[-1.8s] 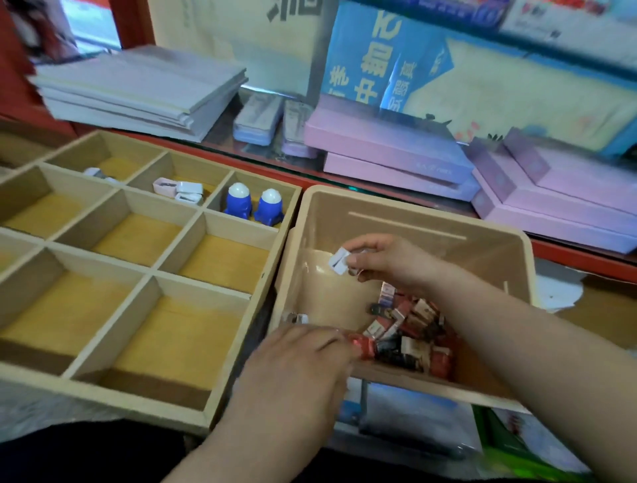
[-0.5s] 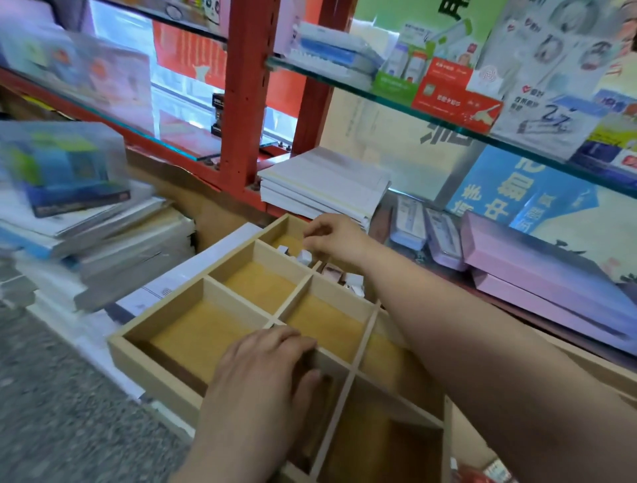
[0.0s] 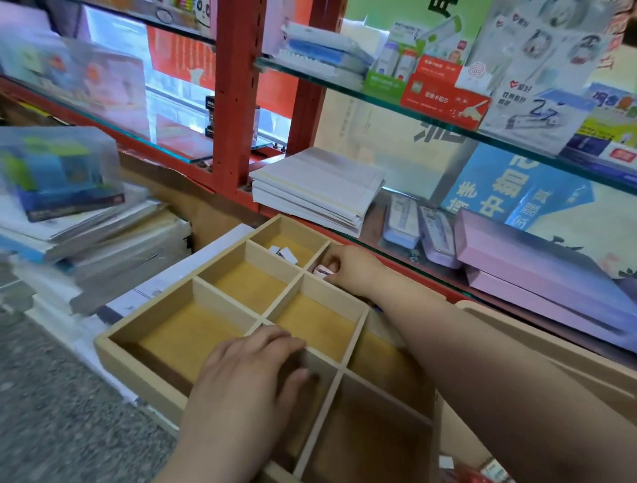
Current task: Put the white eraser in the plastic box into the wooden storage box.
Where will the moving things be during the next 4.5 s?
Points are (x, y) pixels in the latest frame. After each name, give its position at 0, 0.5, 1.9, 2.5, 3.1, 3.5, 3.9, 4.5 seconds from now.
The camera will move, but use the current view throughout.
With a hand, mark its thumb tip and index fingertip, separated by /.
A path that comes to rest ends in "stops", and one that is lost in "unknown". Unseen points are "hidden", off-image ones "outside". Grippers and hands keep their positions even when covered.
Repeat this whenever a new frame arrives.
small pink sharpener: (323, 271) (304, 246) (294, 258) stops
pair of white sharpeners: (437, 445) (437, 445) (437, 445) (437, 445) (437, 445) (434, 445) (434, 446) (482, 478)
left hand: (331, 374)/(335, 334) (328, 345)/(330, 306) outside outside outside outside outside outside
right hand: (323, 276)/(322, 266) (303, 246)/(304, 238) (479, 474)/(456, 447) (443, 476)/(438, 458) (421, 466)/(408, 418) (410, 459)/(409, 439) (407, 453)/(404, 449) (432, 450)/(434, 449)

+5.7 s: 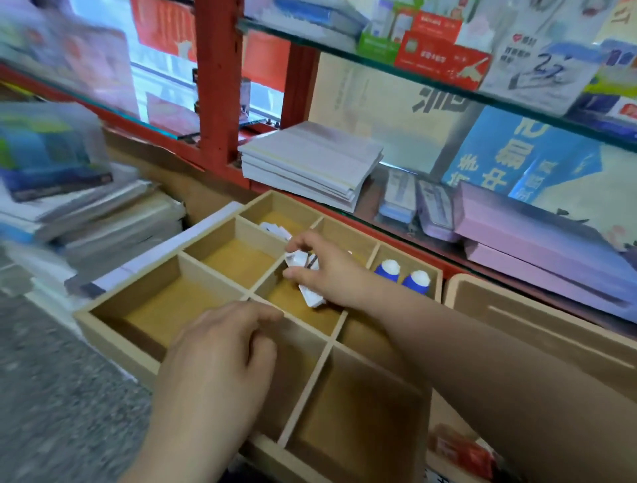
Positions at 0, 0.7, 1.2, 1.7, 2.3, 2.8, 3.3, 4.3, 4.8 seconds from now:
small white sharpener: (297, 259) (339, 237) (321, 240) stops
pair of white sharpeners: (312, 293) (317, 307) (317, 307) (317, 307) (316, 297) (342, 249) (336, 252) stops
small white sharpener: (333, 305) (333, 305) (333, 305) (333, 305) (333, 305) (333, 305) (330, 301) (325, 310) (337, 242)
left hand: (262, 324)/(292, 311) (299, 317)/(321, 305) (312, 315)/(327, 293) (325, 330)/(335, 321) (338, 342)/(343, 321) (340, 337)/(347, 311) (337, 339)/(342, 319) (342, 341)/(344, 319) (342, 343)/(347, 318)
right hand: (281, 268)/(282, 249) (327, 248)/(325, 222) (333, 245)/(331, 214) (304, 291)/(294, 264) (306, 311)/(293, 291) (334, 259)/(334, 239) (314, 311)/(319, 282) (309, 289)/(306, 275) (331, 239)/(328, 225)

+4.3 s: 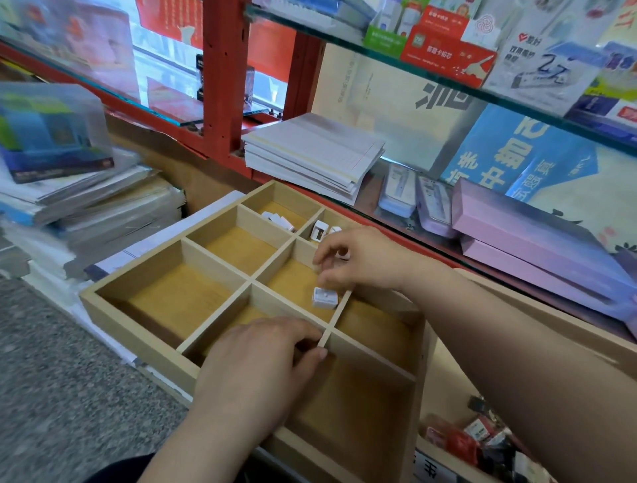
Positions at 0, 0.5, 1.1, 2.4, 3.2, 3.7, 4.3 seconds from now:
small white sharpener: (325, 297) (338, 232) hidden hidden hidden hidden hidden
small pink sharpener: hidden hidden hidden (453, 397) (339, 232) (287, 218) (292, 224)
left hand: (341, 327)/(343, 306) (341, 328)/(346, 305) (485, 409)/(477, 389) outside (319, 324)/(297, 262) (330, 322)/(310, 262) (534, 461)/(521, 416)
right hand: (310, 277)/(307, 264) (332, 230)/(329, 217) (471, 321)/(456, 306) (457, 400)/(448, 388) (345, 236)/(346, 231) (292, 215)/(289, 217) (559, 351)/(536, 336)

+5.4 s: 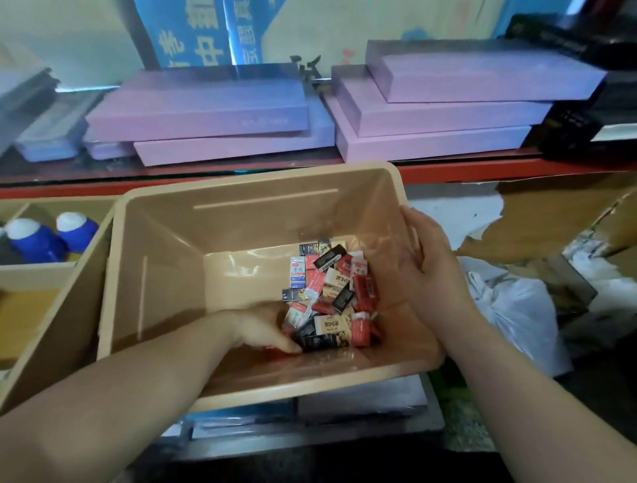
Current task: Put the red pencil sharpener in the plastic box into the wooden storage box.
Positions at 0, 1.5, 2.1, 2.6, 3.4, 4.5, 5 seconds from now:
red pencil sharpener: (274, 346) (200, 299) outside outside outside hidden hidden
beige plastic box: (267, 284) (278, 268) (278, 268) (278, 268) (278, 268) (275, 283) (269, 284)
left hand: (299, 347)/(297, 315) (233, 286)/(234, 282) outside outside outside (327, 334)/(308, 277) (316, 339)/(315, 274)
right hand: (392, 242)/(398, 201) (376, 217)/(392, 196) outside outside outside (392, 232)/(404, 210) (393, 231)/(399, 212)

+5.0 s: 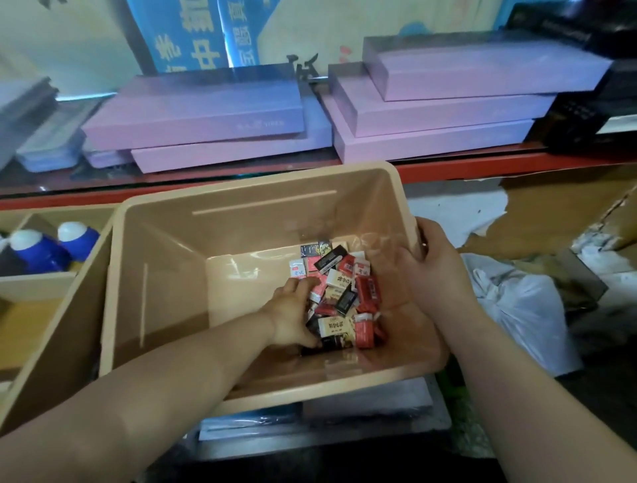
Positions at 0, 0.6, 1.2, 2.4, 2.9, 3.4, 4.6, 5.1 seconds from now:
beige plastic box: (271, 287) (269, 288) (268, 286) (267, 290) (267, 290) (268, 290) (283, 264) (283, 264)
black and gold eraser: hidden (300, 305) hidden hidden hidden hidden (130, 276) outside
pink-red sleeved eraser: hidden hidden hidden hidden hidden hidden (169, 290) outside
white and blue eraser: (298, 269) (298, 269) (284, 288) hidden hidden hidden (117, 262) outside
left hand: (319, 341)/(317, 276) (315, 336)/(303, 295) (324, 320)/(319, 306) (328, 312)/(323, 302) (313, 295)/(326, 304) (315, 321)/(309, 301) (167, 280)/(133, 234) outside
right hand: (392, 232)/(399, 213) (393, 234)/(397, 219) (392, 237)/(396, 223) (394, 237)/(397, 221) (393, 237)/(395, 222) (395, 238)/(393, 222) (171, 318)/(159, 272) outside

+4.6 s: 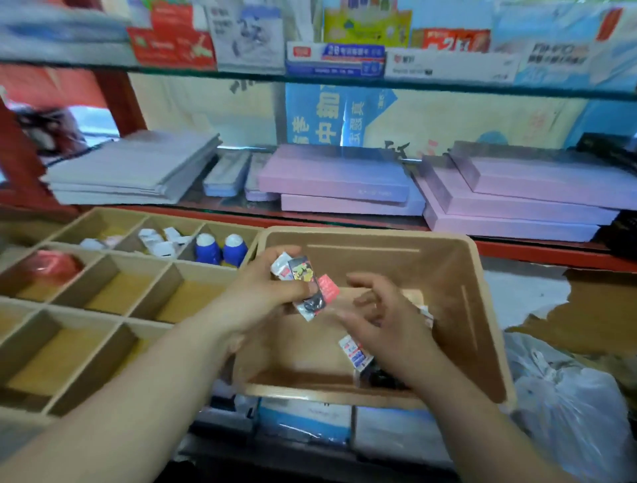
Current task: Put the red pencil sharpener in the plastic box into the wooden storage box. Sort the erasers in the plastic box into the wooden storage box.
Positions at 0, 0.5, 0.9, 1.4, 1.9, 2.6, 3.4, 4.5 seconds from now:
black and gold eraser: (305, 278) (85, 264) (61, 249) (100, 300) hidden hidden hidden hidden
pink-red sleeved eraser: (322, 293) (116, 285) (32, 289) outside (2, 289) (164, 309) hidden hidden
white and blue eraser: (285, 268) (85, 281) (9, 287) outside outside (41, 284) (114, 307) hidden
left hand: (321, 286)/(311, 252) (98, 274)/(117, 243) (32, 291)/outside outside (1, 288)/outside (27, 274)/(6, 266) (81, 291)/(67, 286) (244, 325)/(245, 317)
right hand: (325, 311)/(332, 278) (93, 275)/(83, 258) (64, 256)/(61, 244) (93, 299)/(111, 299) (1, 281)/outside (153, 299)/(159, 298) (100, 312)/(92, 298) (444, 280)/(442, 267)

